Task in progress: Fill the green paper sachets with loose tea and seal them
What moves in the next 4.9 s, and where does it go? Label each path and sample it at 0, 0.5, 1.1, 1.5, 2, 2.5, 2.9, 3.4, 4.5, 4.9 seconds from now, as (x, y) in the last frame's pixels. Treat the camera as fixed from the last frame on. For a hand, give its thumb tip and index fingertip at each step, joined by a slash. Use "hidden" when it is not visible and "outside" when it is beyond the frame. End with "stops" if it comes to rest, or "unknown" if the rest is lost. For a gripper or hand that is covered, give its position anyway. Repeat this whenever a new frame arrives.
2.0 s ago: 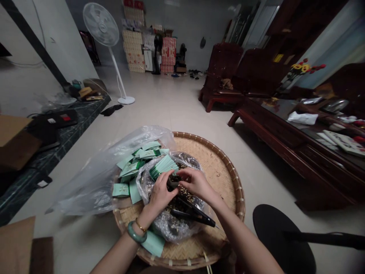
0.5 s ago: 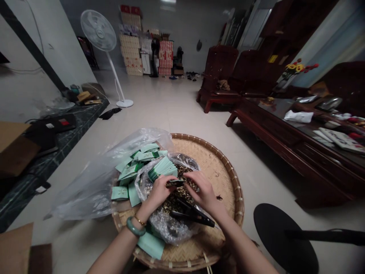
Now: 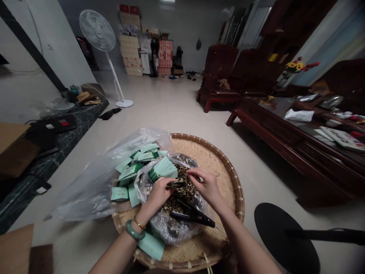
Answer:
black handheld heat sealer: (193, 214) (193, 214) (193, 214) (193, 214) (193, 214) (187, 211) (195, 188) (190, 188) (189, 188) (191, 201)
green paper sachet: (176, 184) (174, 185) (181, 186) (179, 194) (174, 188) (168, 186) (176, 191) (177, 203) (175, 202) (165, 188)
left hand: (173, 188)/(178, 182) (172, 189)/(177, 181) (177, 174)/(176, 174) (181, 178)/(174, 186) (180, 183)/(180, 182) (175, 182)/(174, 179) (183, 195)/(181, 190) (186, 201)/(185, 195) (185, 202)/(182, 198) (173, 185)/(171, 178)
right hand: (189, 175)/(184, 175) (176, 186)/(177, 187) (180, 175)/(182, 172) (178, 178)/(181, 178) (181, 188)/(181, 178) (189, 219)/(185, 202) (194, 198)/(192, 181) (189, 195)/(185, 185) (189, 197)/(184, 189) (194, 217)/(189, 204)

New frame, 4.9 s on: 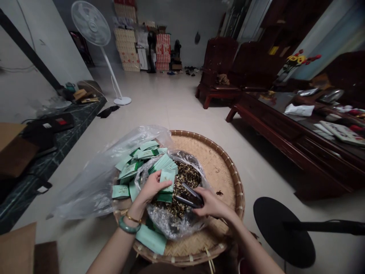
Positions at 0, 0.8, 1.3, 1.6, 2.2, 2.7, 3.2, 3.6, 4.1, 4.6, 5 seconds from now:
black handheld heat sealer: (192, 198) (189, 207) stops
green paper sachet: (166, 185) (177, 198) (148, 157) (146, 154) stops
green paper sachet: hidden hidden hidden hidden (170, 174) (175, 182) (177, 176) (175, 183) (172, 182) (169, 179) (169, 180)
left hand: (174, 182)/(171, 176) (178, 180)/(175, 190) (139, 156)/(142, 156) (165, 171)/(166, 165) (162, 175)/(163, 176) (174, 179)/(171, 179) (175, 179)/(175, 181) (166, 174)/(168, 170) (172, 186)/(176, 175) (174, 184)/(168, 172) (176, 186)/(169, 174)
right hand: (195, 213)/(190, 201) (182, 182)/(184, 188) (195, 176)/(190, 176) (190, 181)/(188, 180) (184, 177)/(182, 167) (187, 171)/(183, 166) (180, 180)/(178, 180) (183, 179)/(178, 187) (182, 177)/(176, 183) (189, 175)/(181, 159) (187, 177)/(179, 165)

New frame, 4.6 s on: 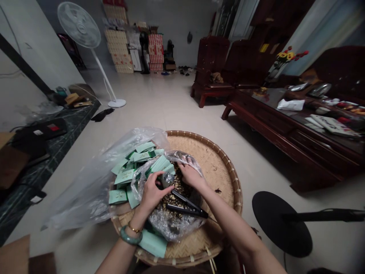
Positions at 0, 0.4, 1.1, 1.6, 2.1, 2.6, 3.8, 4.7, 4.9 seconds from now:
right hand: (187, 175)/(178, 160) (184, 177)/(176, 166) (184, 175)/(177, 172) (182, 170)/(180, 171) (190, 161)/(182, 162) (182, 174)/(175, 162) (176, 184)/(170, 188) (181, 188)/(175, 183) (185, 186)/(181, 184)

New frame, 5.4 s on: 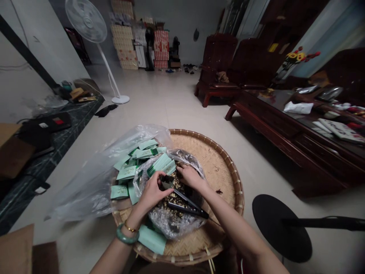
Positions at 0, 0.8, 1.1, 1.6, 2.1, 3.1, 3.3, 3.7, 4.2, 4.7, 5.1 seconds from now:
green paper sachet: (167, 182) (169, 180) (168, 181) (167, 182) (170, 181) (170, 178) (170, 180) (173, 183) stops
left hand: (172, 188)/(166, 177) (173, 187)/(168, 175) (173, 188)/(168, 174) (173, 186)/(167, 174) (171, 183)/(172, 178) (166, 182)/(172, 175) (170, 184)/(174, 175) (180, 192)/(180, 182) (174, 192)/(179, 178) (174, 190)/(178, 174) (177, 190)/(180, 175)
right hand: (181, 179)/(177, 172) (182, 174)/(177, 172) (177, 179)/(167, 175) (174, 186)/(172, 176) (184, 172)/(179, 173) (178, 181)/(178, 184) (178, 183)/(175, 183) (178, 175)/(179, 175) (186, 187)/(182, 187) (185, 184)/(184, 183) (183, 183)/(180, 183)

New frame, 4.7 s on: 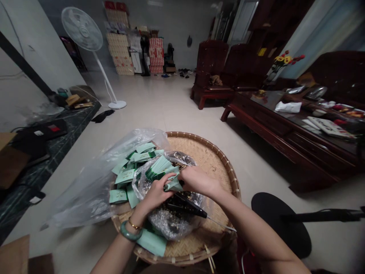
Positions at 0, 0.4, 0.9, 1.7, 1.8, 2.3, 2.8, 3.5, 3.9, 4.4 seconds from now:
black handheld heat sealer: (186, 207) (186, 207) (186, 207) (186, 207) (186, 207) (180, 202) (189, 188) (191, 186) (194, 182) (188, 185)
green paper sachet: (173, 183) (172, 185) (169, 184) (171, 194) (169, 189) (161, 183) (170, 191) (174, 197) stops
left hand: (173, 190)/(176, 175) (175, 190)/(177, 176) (170, 189)/(172, 174) (179, 188)/(179, 185) (178, 190)/(178, 184) (168, 182)/(168, 178) (178, 199)/(178, 193) (183, 204)/(182, 198) (184, 206)/(182, 201) (183, 202)/(181, 198)
right hand: (183, 183)/(181, 183) (180, 182)/(178, 183) (188, 177)/(182, 173) (170, 180)/(174, 183) (173, 175)/(173, 178) (183, 212)/(179, 195) (190, 199)/(184, 183) (191, 197)/(185, 184) (192, 190)/(187, 181) (186, 192)/(184, 185)

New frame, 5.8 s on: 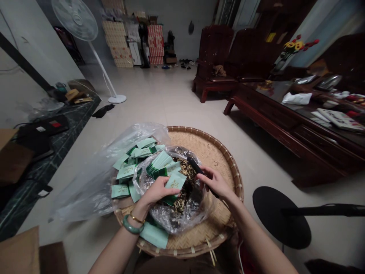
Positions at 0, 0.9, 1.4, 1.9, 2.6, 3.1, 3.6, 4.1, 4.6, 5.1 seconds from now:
black handheld heat sealer: (197, 169) (190, 203) stops
green paper sachet: (173, 187) (175, 194) (173, 199) hidden hidden hidden hidden hidden hidden hidden
green paper sachet: (173, 166) (173, 166) (173, 166) (173, 166) (171, 167) (170, 168) (173, 182) (174, 183) (174, 185) (174, 187)
left hand: (182, 192)/(179, 189) (178, 179)/(178, 185) (179, 184)/(179, 184) unknown
right hand: (195, 176)/(193, 171) (184, 179)/(184, 186) (178, 187)/(185, 177) (201, 178)/(205, 170) (177, 172)/(176, 163) (178, 166)/(175, 164) (183, 172)/(178, 165) (182, 173)/(179, 164) (183, 174)/(179, 167) (183, 176)/(179, 171)

